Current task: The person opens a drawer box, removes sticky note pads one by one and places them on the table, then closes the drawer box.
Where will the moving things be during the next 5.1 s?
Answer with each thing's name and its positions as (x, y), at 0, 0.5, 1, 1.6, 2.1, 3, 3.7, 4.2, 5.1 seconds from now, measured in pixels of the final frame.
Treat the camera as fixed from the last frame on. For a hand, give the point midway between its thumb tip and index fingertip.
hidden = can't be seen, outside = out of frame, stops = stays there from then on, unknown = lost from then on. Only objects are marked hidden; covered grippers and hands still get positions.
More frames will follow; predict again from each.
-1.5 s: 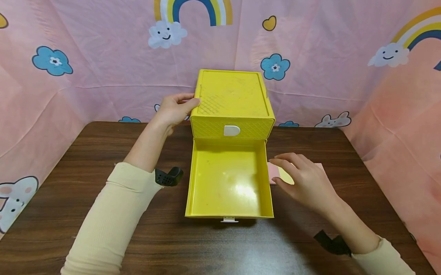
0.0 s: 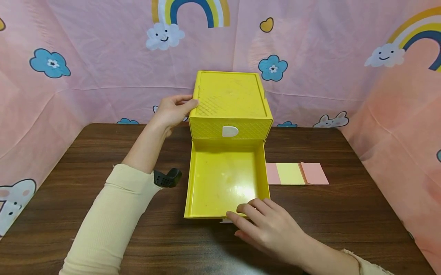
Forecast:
yellow plastic drawer with white handle: (227, 182) (227, 182) (228, 182) (228, 182) (228, 182) (229, 178) (230, 173) (230, 170) (228, 162)
right hand: (224, 220) (221, 227) (225, 224) (225, 222) (225, 221) (226, 211) (228, 194) (228, 189) (225, 173)

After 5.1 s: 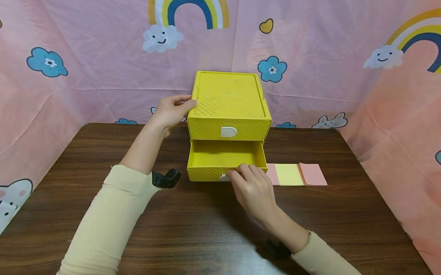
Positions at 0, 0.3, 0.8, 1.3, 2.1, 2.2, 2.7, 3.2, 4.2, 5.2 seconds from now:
yellow plastic drawer with white handle: (227, 163) (227, 160) (226, 158) (226, 155) (226, 150) stops
right hand: (224, 174) (223, 170) (223, 163) (223, 157) (223, 149) (223, 148) (223, 146) (224, 145) (224, 149) (224, 163)

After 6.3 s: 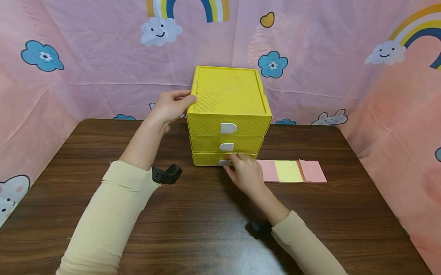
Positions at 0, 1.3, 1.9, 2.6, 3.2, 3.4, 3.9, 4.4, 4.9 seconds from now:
yellow plastic drawer with white handle: (224, 160) (224, 165) (223, 168) (223, 171) (223, 174) (223, 175) (224, 178) (224, 180) (224, 183)
right hand: (220, 162) (222, 168) (222, 175) (222, 182) (223, 188) (222, 190) (222, 195) (222, 201) (220, 208)

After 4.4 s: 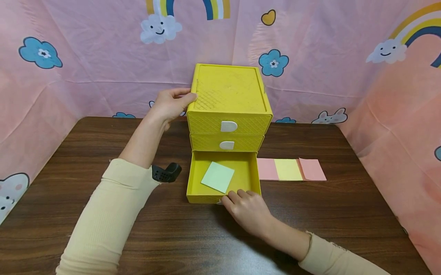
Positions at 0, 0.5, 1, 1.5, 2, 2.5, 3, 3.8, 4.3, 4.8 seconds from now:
yellow plastic drawer with white handle: (224, 179) (224, 181) (224, 184) (224, 185) stops
right hand: (222, 200) (221, 206) (220, 211) (220, 215) (221, 218) (221, 221) (220, 221) (218, 219) (214, 214) (210, 205)

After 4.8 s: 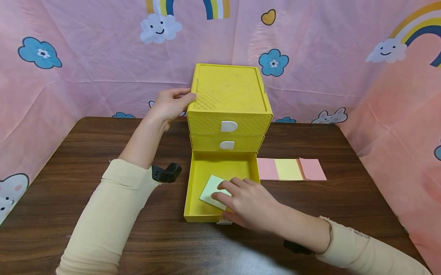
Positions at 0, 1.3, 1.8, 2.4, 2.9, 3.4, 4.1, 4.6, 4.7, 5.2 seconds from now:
right hand: (211, 205) (197, 190) (198, 191) (202, 190) (200, 193) (200, 194) (205, 195) (205, 194) stops

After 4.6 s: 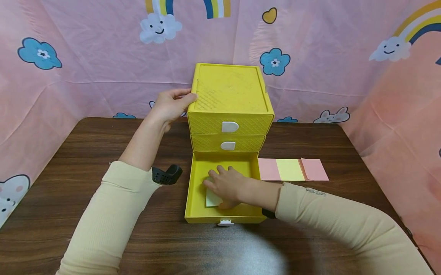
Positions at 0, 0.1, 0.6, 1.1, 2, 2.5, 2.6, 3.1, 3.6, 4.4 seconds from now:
light green sticky note pad: (219, 193) (220, 193) (221, 190) (229, 185) (249, 178) (266, 174) (269, 174) (285, 173) (292, 173) (309, 172)
right hand: (206, 195) (206, 195) (209, 194) (215, 188) (237, 177) (253, 174) (256, 174) (272, 173) (280, 172) (297, 168)

